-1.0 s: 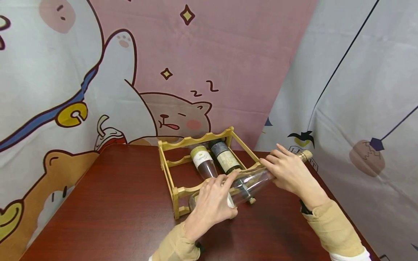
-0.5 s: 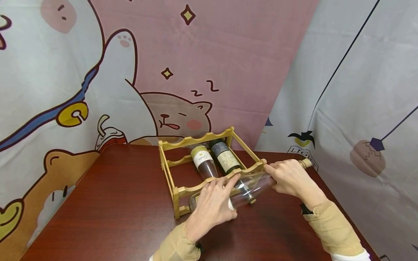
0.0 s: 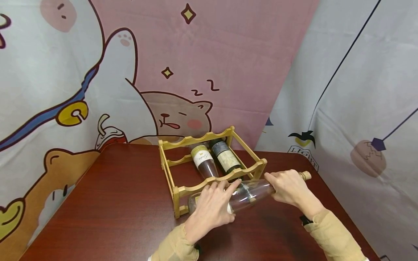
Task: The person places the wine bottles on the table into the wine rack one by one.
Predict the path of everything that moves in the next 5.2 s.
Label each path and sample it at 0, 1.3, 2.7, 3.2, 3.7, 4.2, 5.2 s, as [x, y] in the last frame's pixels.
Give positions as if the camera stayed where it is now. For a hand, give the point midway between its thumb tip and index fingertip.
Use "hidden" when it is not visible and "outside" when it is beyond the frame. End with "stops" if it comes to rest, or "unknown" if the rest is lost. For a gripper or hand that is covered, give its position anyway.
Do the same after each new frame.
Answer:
clear wine bottle with white and gold label: [240, 195] [235, 210] [216, 206] [207, 202] [200, 195] [195, 193] [191, 186]
left hand: [240, 199] [235, 202] [208, 182] stops
right hand: [276, 187] [273, 212] [254, 230] [241, 230] [225, 225] [216, 223] [204, 210]

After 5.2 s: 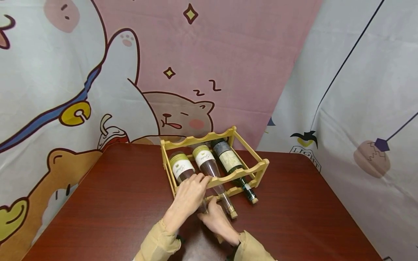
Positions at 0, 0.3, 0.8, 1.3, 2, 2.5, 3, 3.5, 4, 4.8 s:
right hand: [206, 210] [204, 208] [201, 206] [199, 199] [196, 207] [199, 205] [200, 208] [199, 213] [200, 212] unknown

